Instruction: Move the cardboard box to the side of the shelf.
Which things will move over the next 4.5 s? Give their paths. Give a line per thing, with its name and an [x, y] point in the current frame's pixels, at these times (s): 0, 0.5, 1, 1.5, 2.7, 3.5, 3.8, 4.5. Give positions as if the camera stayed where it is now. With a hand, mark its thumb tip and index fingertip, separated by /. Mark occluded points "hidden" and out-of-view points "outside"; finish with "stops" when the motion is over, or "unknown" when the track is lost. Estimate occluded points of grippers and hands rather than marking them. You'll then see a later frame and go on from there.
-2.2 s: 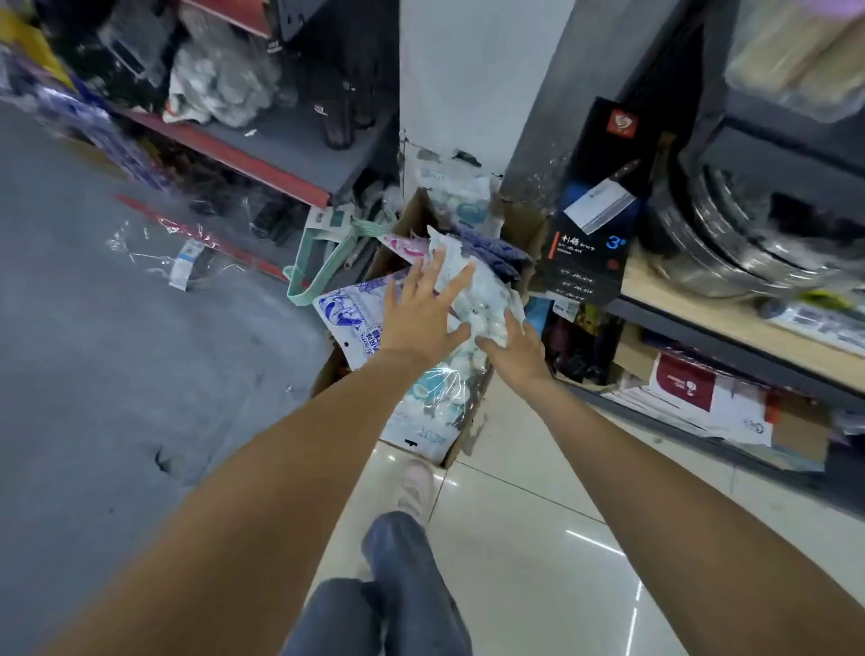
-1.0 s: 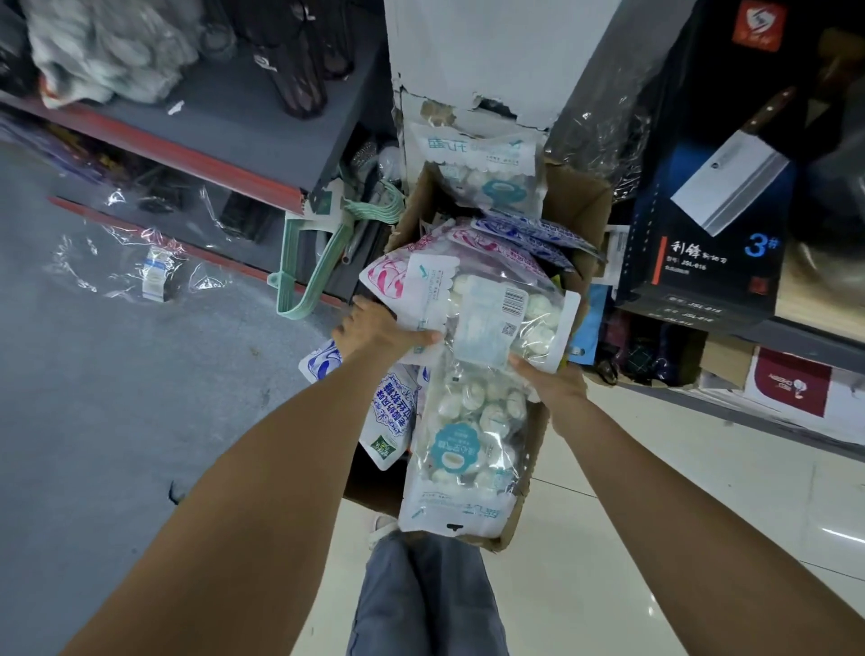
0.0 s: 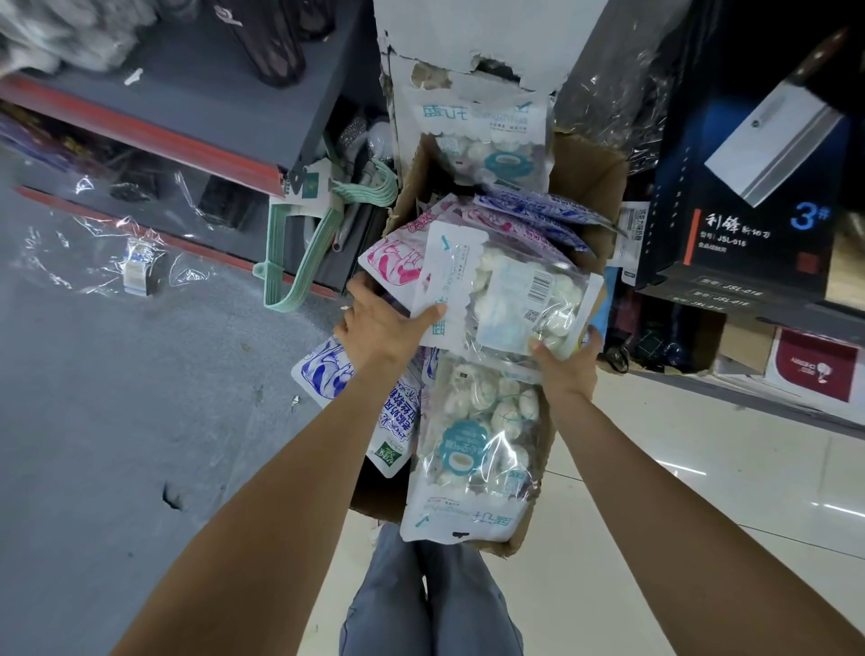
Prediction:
open cardboard box: [480, 349] [475, 353] [473, 410] [466, 622] hidden hidden hidden hidden
left hand: [442, 305]/[364, 286] [376, 306]/[360, 291] [360, 358]/[358, 352] [329, 554]/[316, 531] unknown
right hand: [535, 339]/[586, 328] [546, 345]/[568, 361] [579, 405]/[581, 417] [621, 604]/[627, 598] unknown

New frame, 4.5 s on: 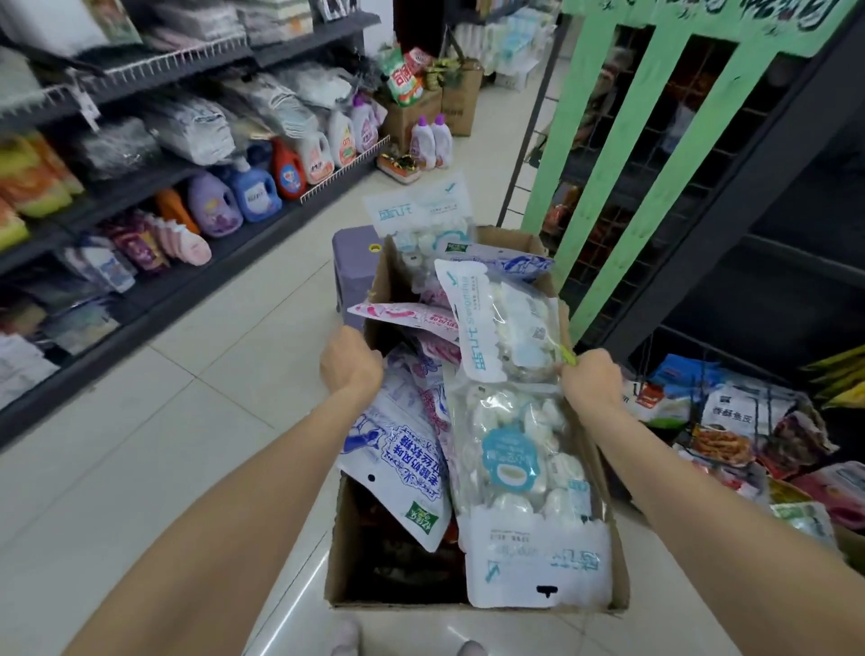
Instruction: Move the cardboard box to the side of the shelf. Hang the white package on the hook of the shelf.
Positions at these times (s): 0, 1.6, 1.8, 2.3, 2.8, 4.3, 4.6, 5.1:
open cardboard box: [470, 426] [505, 407] [506, 406] [484, 401] [450, 401] stops
white package with teal label: [527, 487] [527, 487] [527, 487] [527, 487] [527, 487] [627, 318] [692, 303] [688, 410]
left hand: [364, 352]/[356, 349] [434, 452]/[428, 439] [417, 459]/[439, 422] [487, 491]/[486, 473] [561, 443]/[565, 424] outside outside outside
right hand: [563, 365]/[574, 376] [503, 570]/[493, 467] [511, 560]/[492, 467] [644, 543]/[554, 476] [683, 535]/[633, 458] outside outside outside

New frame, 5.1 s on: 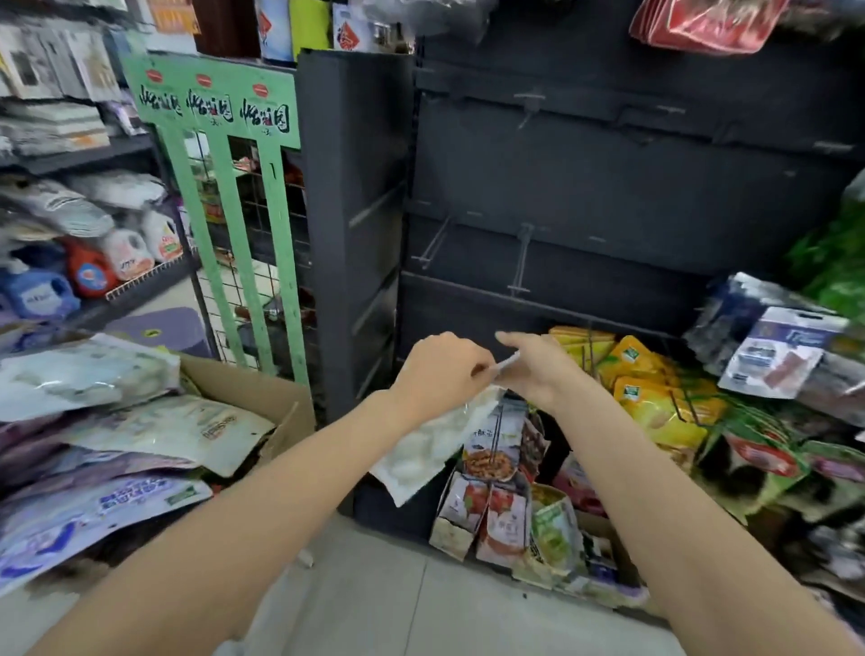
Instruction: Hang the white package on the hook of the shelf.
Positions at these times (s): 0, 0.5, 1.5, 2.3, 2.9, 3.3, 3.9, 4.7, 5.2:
white package with teal label: [432, 440] [502, 378] [504, 327] [503, 332] [514, 287] [504, 301] [506, 309] stops
left hand: [497, 356]/[487, 366] [467, 342]/[459, 309] [497, 291]/[499, 294] [504, 287]/[505, 291] [507, 248]/[513, 252] [507, 245]/[514, 250] [518, 246]/[522, 248] [517, 249]/[520, 245] [498, 225]/[502, 222]
right hand: [488, 335]/[502, 341] [509, 347]/[500, 340] [519, 299]/[516, 295] [516, 293]/[514, 287] [529, 253]/[523, 252] [532, 256]/[526, 253] [531, 253]/[522, 251] [530, 257]/[522, 252] [523, 221]/[510, 215]

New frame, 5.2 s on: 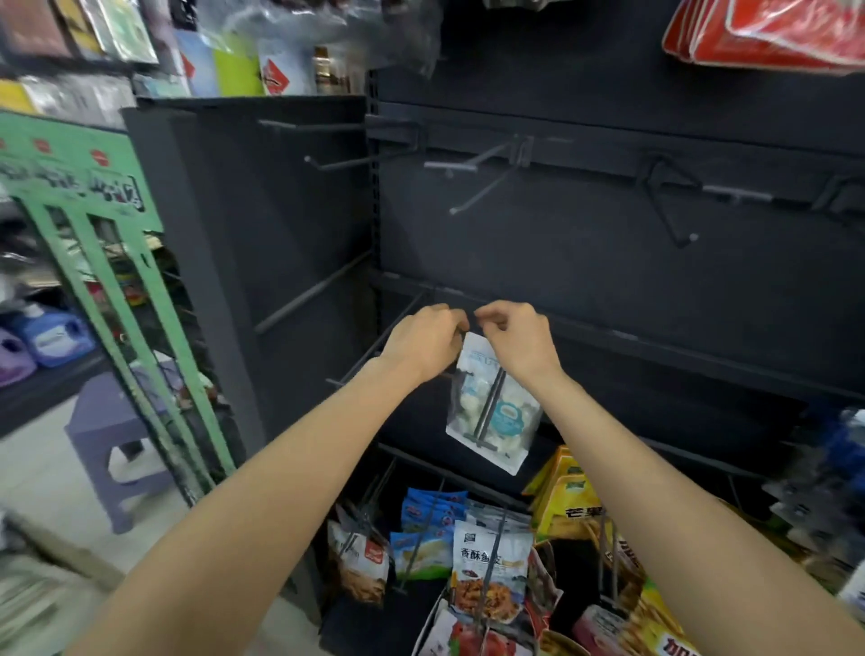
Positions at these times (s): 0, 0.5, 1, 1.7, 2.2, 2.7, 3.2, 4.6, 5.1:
white package with teal label: hidden outside outside outside [15, 483] [386, 521] [463, 503] [486, 420] [498, 405]
left hand: [454, 327]/[466, 318] [72, 456]/[85, 456] outside outside outside [381, 448]/[385, 450] [457, 447]/[457, 453] [469, 352]/[482, 351] [335, 374]/[345, 372]
right hand: [491, 323]/[474, 312] [136, 462]/[127, 454] outside outside outside [400, 458]/[405, 474] [476, 449]/[479, 456] [517, 368]/[513, 361] [376, 369]/[362, 359]

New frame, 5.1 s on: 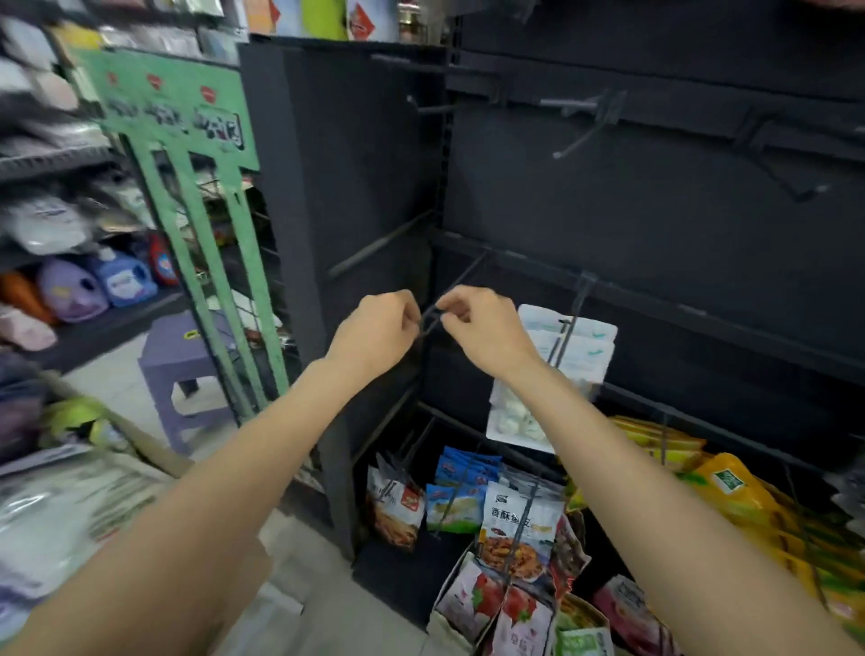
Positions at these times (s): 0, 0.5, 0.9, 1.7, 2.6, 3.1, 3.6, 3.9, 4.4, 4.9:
cream HaoShida snack package: [68, 521] [68, 521] [46, 522] [31, 504] [216, 347] [422, 446] [496, 452] [505, 437] [523, 409] [526, 380]
left hand: [407, 317]/[415, 317] outside outside outside [106, 323]/[123, 314] [425, 369]/[434, 379] [510, 388]/[507, 400] [509, 373]/[511, 380] [521, 339]/[529, 344] [490, 326]/[502, 312]
right hand: [448, 314]/[434, 305] [31, 448]/[47, 447] outside/[30, 514] [23, 515]/[13, 493] [228, 314]/[251, 336] [451, 389]/[448, 404] [532, 402]/[532, 418] [544, 393]/[535, 390] [555, 353]/[552, 354] [519, 330]/[513, 308]

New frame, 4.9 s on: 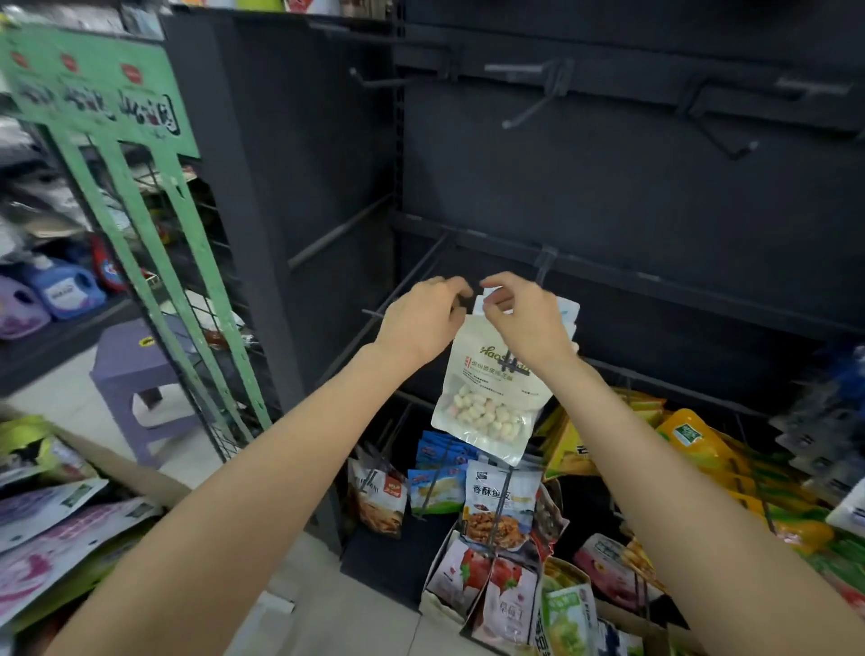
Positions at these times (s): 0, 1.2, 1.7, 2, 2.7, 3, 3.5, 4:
white package with teal label: hidden outside outside outside [400, 472] [484, 479] [497, 431] [494, 397]
left hand: [459, 303]/[469, 288] outside outside outside [391, 382]/[398, 388] [481, 406]/[473, 411] [491, 362]/[496, 356] [492, 325]/[497, 330]
right hand: [488, 304]/[480, 283] outside outside outside [446, 389]/[448, 383] [515, 408]/[512, 410] [526, 369]/[524, 367] [537, 341]/[533, 337]

